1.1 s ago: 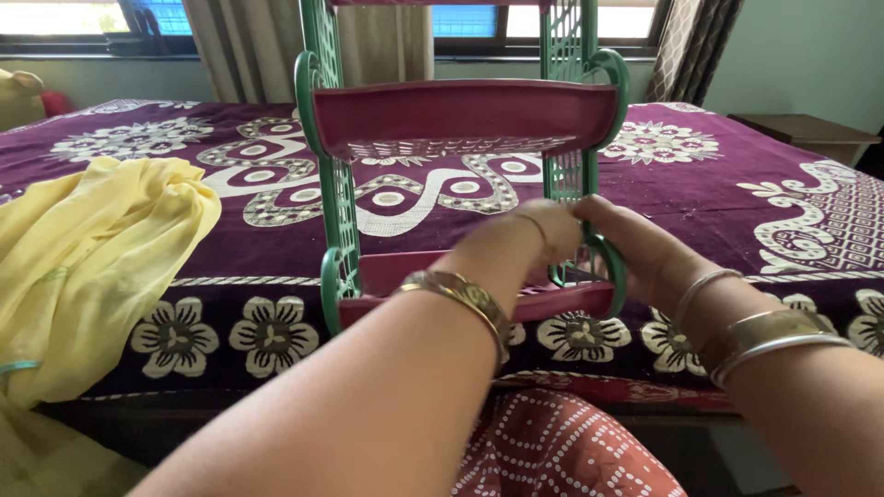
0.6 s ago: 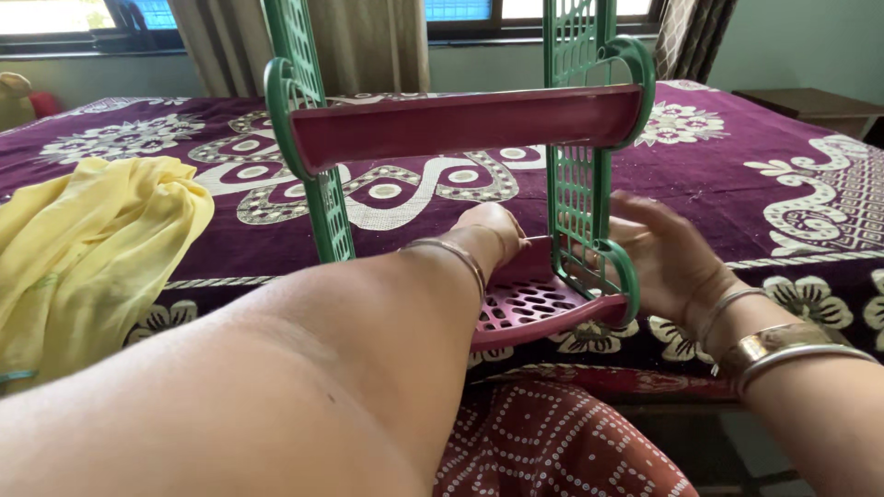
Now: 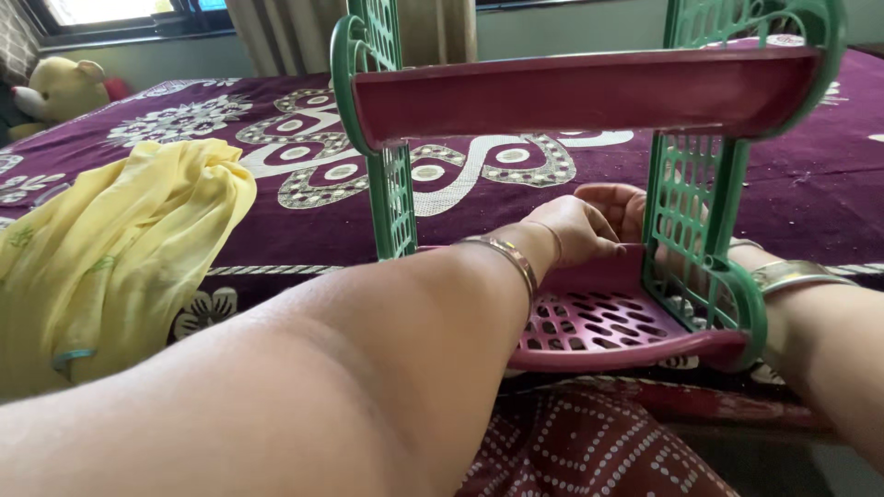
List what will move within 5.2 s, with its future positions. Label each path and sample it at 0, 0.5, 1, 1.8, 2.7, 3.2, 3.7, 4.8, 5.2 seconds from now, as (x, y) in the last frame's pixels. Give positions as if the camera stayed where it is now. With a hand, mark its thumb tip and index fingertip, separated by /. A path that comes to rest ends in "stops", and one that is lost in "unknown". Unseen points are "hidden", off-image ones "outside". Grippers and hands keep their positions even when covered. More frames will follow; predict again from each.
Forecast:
pink and green plastic tiered rack: (580, 99) (576, 105) (566, 92) (565, 102) (531, 94) (568, 115) (516, 103) (558, 95) (566, 104)
left hand: (619, 255)/(615, 248) (616, 251)/(612, 241) (628, 246)/(607, 249) (629, 224)/(606, 239) (621, 220)/(572, 230) (374, 244)/(347, 240) (399, 234)/(394, 231) (430, 227)/(426, 238) (424, 215)/(428, 233)
right hand: (619, 164)/(584, 186) (619, 189)/(602, 198) (616, 188)/(605, 199) (628, 142)/(565, 203) (760, 125)/(736, 228) (766, 160)/(675, 208) (682, 117)/(649, 155) (642, 254)/(704, 276) (450, 317)/(456, 272)

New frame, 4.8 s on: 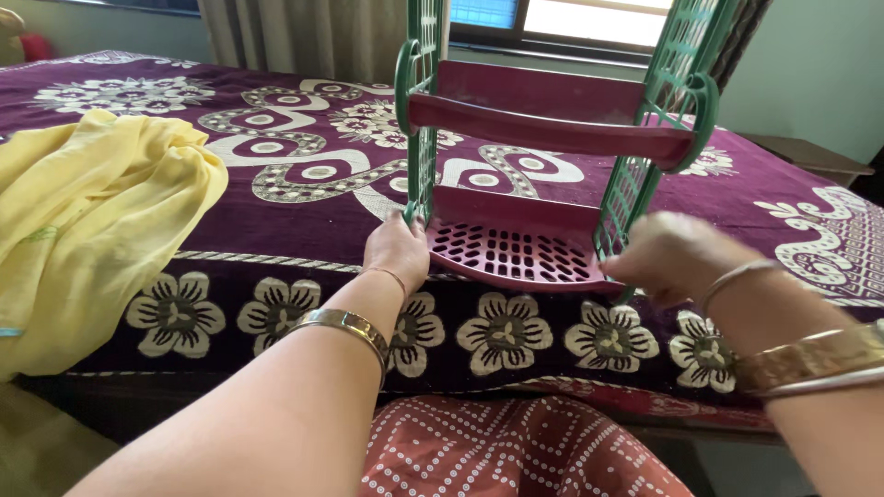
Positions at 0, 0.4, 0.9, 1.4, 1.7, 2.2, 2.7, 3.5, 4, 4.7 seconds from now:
pink and green plastic tiered rack: (544, 124) (554, 131) (553, 134) (558, 136) (555, 124) (555, 138) (543, 133) (550, 128) (558, 107) (561, 113)
left hand: (418, 221)/(410, 232) (416, 209)/(412, 228) (405, 232)/(398, 253) (404, 228)/(410, 236) (406, 229)/(415, 262) (415, 237)/(421, 237) (442, 232)/(396, 206) (432, 99)/(433, 60) (459, 80)/(457, 48) (478, 88)/(467, 56)
right hand: (598, 264)/(643, 287) (438, 297)/(442, 261) (449, 279)/(448, 267) (461, 294)/(457, 279) (457, 286)/(463, 276) (453, 294)/(460, 277) (649, 237)/(657, 233) (667, 127)/(667, 111) (664, 105)/(663, 85) (651, 102)/(657, 83)

